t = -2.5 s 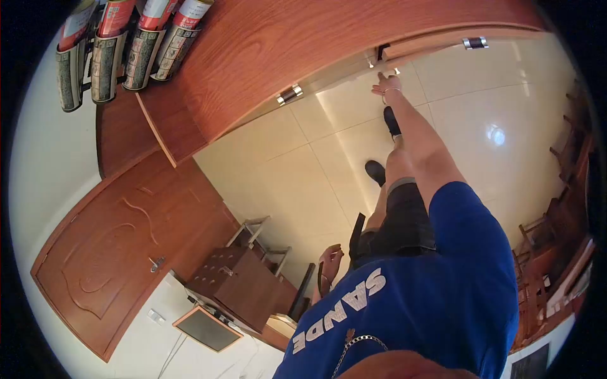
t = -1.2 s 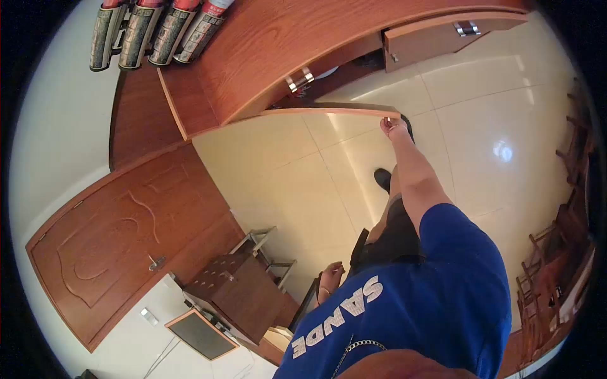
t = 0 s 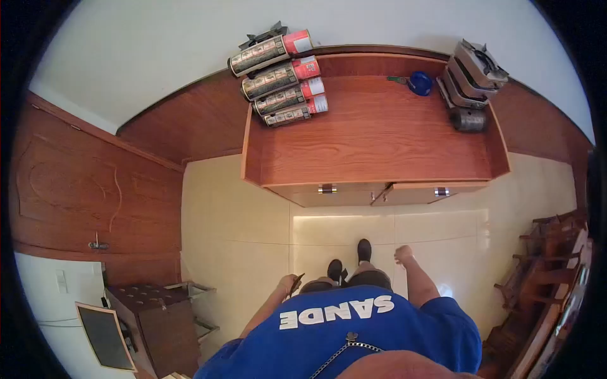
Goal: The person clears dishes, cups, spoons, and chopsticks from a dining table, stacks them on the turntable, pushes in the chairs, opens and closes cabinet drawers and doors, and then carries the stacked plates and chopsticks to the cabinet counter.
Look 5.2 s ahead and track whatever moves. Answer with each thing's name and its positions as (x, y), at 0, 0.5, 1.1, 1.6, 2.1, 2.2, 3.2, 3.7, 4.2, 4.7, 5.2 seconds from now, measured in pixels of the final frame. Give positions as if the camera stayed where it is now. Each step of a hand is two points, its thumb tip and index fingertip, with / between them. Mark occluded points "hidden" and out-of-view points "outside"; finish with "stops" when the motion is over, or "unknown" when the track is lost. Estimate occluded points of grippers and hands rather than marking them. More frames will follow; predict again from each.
left hand: (301, 281)/(299, 284) (293, 268)/(290, 269) (368, 277)/(364, 274) (451, 285)/(447, 282) (485, 247)/(480, 246) (495, 239)/(491, 238) (529, 276)/(526, 275) (536, 274)/(533, 274) unknown
right hand: (393, 255)/(392, 256) (397, 327)/(398, 330) (411, 348)/(409, 348) (447, 341)/(445, 339) (474, 334)/(472, 332) (477, 331)/(474, 329) (513, 347)/(511, 346) (536, 328)/(532, 327) (553, 306)/(547, 304) (551, 298)/(546, 298) (561, 316)/(560, 316)

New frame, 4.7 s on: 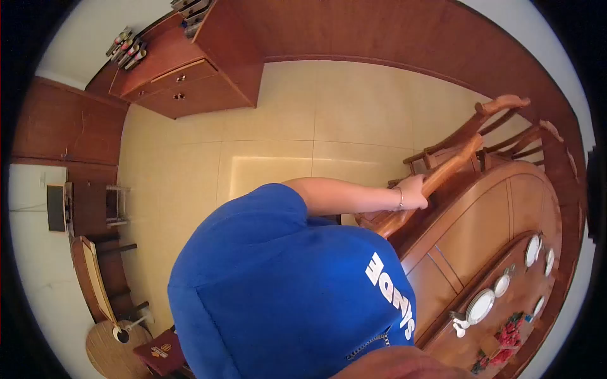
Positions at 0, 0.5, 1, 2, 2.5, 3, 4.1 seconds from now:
left hand: (423, 206)/(423, 184) (427, 206)/(452, 185) (428, 209)/(455, 190) stops
right hand: (383, 224)/(370, 220) (445, 289)/(442, 286) (477, 309)/(475, 303) (480, 307)/(479, 304) (480, 305)/(480, 303) (481, 303)/(481, 302) (474, 306)/(477, 306)

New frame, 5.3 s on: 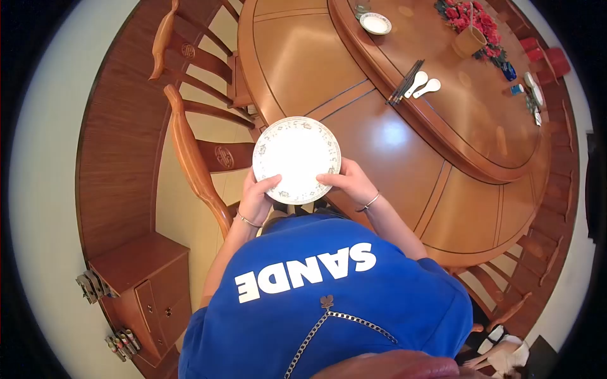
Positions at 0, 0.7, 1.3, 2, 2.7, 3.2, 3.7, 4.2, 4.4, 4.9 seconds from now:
stack of white patterned plates: (297, 160) (261, 165) (255, 175) (252, 187) (244, 197) (241, 211) (267, 215) (276, 221) (281, 227) (276, 239)
bunch of black chopsticks: (406, 82) (405, 81) (397, 83) (374, 131) (346, 125) (258, 165) (244, 198) (249, 206) (252, 216) (241, 233)
left hand: (280, 177)/(275, 156) (249, 187)/(246, 167) (245, 199)/(240, 177) (240, 212)/(235, 192) (235, 220)/(227, 198) (240, 236)/(227, 212) (273, 239)/(255, 227) (287, 243)/(269, 238) (291, 248)/(275, 247) (291, 254)/(276, 254)
right hand: (323, 174)/(319, 161) (404, 91)/(391, 89) (383, 101)/(377, 106) (363, 123)/(362, 134) (342, 129)/(337, 132) (282, 161)/(274, 159) (281, 186)/(277, 183) (281, 188)/(282, 187) (280, 197)/(266, 191) (275, 207)/(265, 205)

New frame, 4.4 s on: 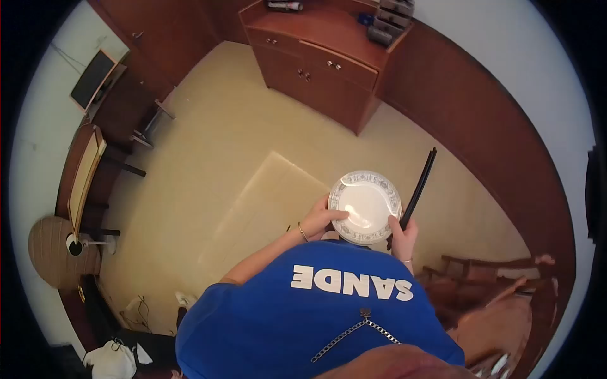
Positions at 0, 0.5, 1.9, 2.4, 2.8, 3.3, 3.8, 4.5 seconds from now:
stack of white patterned plates: (364, 207) (355, 198) (390, 135) (403, 114) (403, 117) (366, 156) (425, 240) (436, 337)
bunch of black chopsticks: (415, 196) (405, 187) (448, 140) (456, 118) (449, 123) (419, 171) (453, 297) outside
left hand: (346, 211)/(345, 193) (343, 209)/(340, 191) (370, 133)/(371, 117) (374, 117)/(376, 106) (384, 96)/(385, 89) (347, 124)/(363, 120) (424, 235)/(441, 227) (468, 328)/(469, 325)
right hand: (391, 215)/(397, 204) (388, 209)/(389, 199) (426, 166)/(433, 155) (429, 152)/(434, 145) (429, 131)/(433, 129) (385, 173)/(397, 174) (420, 298)/(418, 293) (425, 363)/(420, 362)

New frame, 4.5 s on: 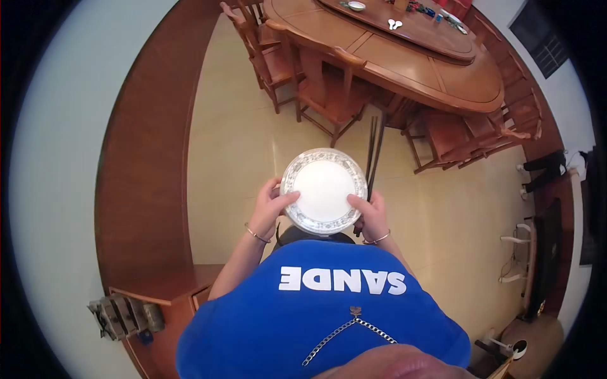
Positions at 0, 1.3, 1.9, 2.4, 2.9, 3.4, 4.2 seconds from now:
stack of white patterned plates: (323, 190) (315, 161) (311, 129) (307, 127) stops
bunch of black chopsticks: (371, 172) (351, 166) (342, 126) (335, 120) (307, 118) (306, 131) (294, 336)
left hand: (298, 193)/(292, 180) (218, 358)/(218, 350) (202, 345)/(205, 338) (203, 344)/(206, 336) (213, 342)/(216, 337) (230, 354)/(233, 351) outside
right hand: (352, 196)/(353, 192) (328, 171)/(333, 169) (322, 134)/(324, 135) (319, 134)/(325, 137) (314, 134)/(320, 129) (307, 143)/(317, 133) (223, 339)/(219, 327)

